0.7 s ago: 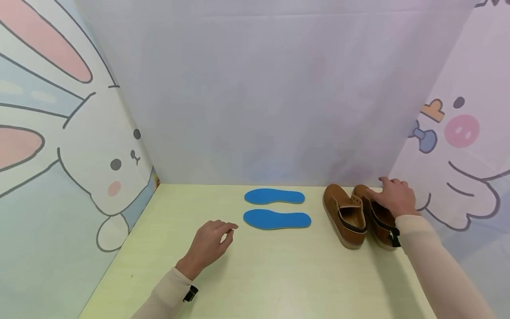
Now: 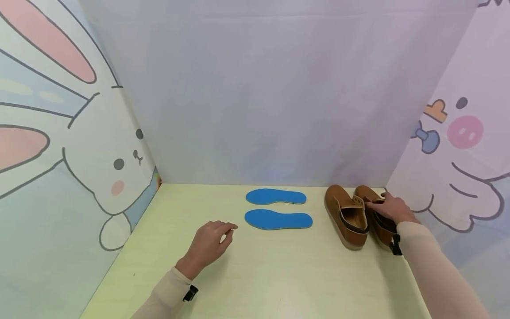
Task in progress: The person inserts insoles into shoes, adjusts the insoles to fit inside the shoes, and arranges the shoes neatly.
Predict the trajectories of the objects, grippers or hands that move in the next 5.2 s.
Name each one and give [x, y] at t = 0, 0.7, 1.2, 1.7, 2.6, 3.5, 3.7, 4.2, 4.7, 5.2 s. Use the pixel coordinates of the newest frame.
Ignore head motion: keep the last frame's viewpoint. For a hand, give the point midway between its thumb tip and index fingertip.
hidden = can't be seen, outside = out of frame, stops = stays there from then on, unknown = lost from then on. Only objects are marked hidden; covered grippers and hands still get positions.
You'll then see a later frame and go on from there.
brown leather shoe: [379, 217] [377, 216] [384, 209] [382, 190] [311, 194] [272, 236] [272, 240] [272, 241] [275, 244] [275, 238]
left hand: [233, 234] [236, 235] [235, 235] [244, 240] [246, 240] [246, 237] [247, 237] [251, 237] [259, 237] [258, 237]
right hand: [381, 201] [381, 207] [389, 198] [386, 177] [310, 190] [266, 234] [264, 239] [265, 239] [281, 240] [283, 234]

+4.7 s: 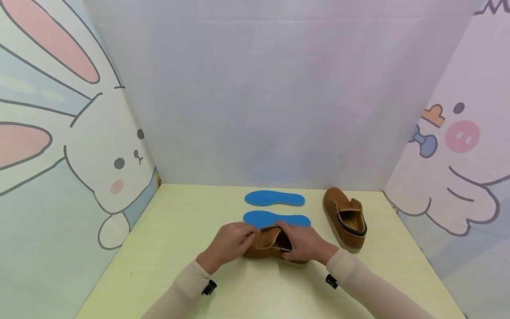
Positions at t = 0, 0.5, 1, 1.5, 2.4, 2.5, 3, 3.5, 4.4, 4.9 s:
left hand: [257, 238] [256, 237] [279, 233] [261, 219] [248, 230] [247, 230] [264, 232] [268, 239] [270, 242] [271, 243]
right hand: [278, 241] [281, 235] [282, 233] [285, 236] [286, 237] [285, 237] [285, 238] [283, 232] [283, 226] [284, 227]

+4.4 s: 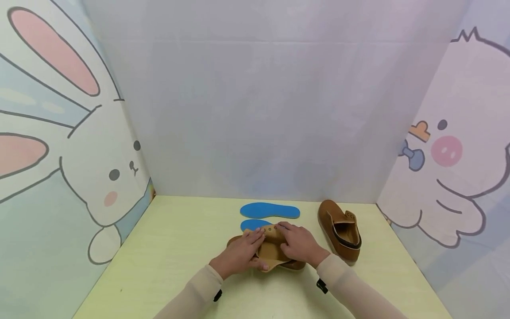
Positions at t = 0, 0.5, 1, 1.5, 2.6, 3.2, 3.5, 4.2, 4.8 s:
blue insole: [270, 210] [270, 210] [270, 210] [270, 210] [278, 211] [277, 211] [277, 211] [278, 206] [285, 203]
right hand: [279, 237] [280, 238] [280, 239] [277, 221] [292, 223] [287, 216] [287, 218] [288, 213] [301, 214]

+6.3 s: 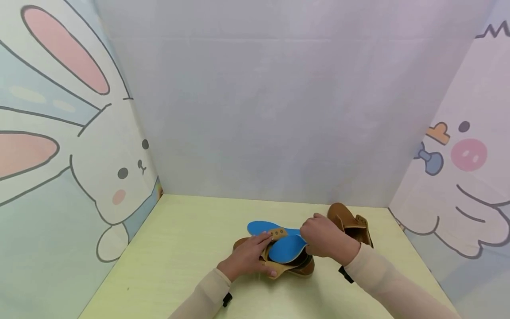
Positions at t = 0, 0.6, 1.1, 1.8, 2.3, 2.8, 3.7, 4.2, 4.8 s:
blue insole: [291, 247] [286, 248] [284, 250] [279, 252] [274, 251] stops
right hand: [314, 249] [306, 251] [304, 255] [296, 258] [287, 257] [281, 257] [276, 257] [276, 257] [278, 263]

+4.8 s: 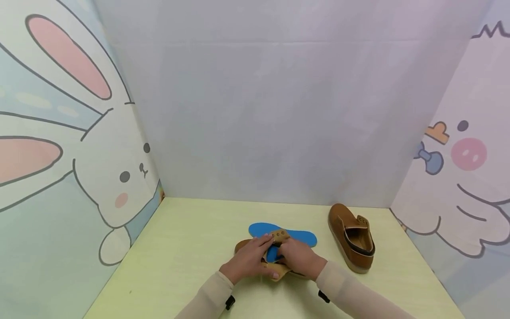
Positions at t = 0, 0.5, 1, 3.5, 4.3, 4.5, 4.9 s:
right hand: [279, 265] [281, 268] [281, 267] [293, 264] unknown

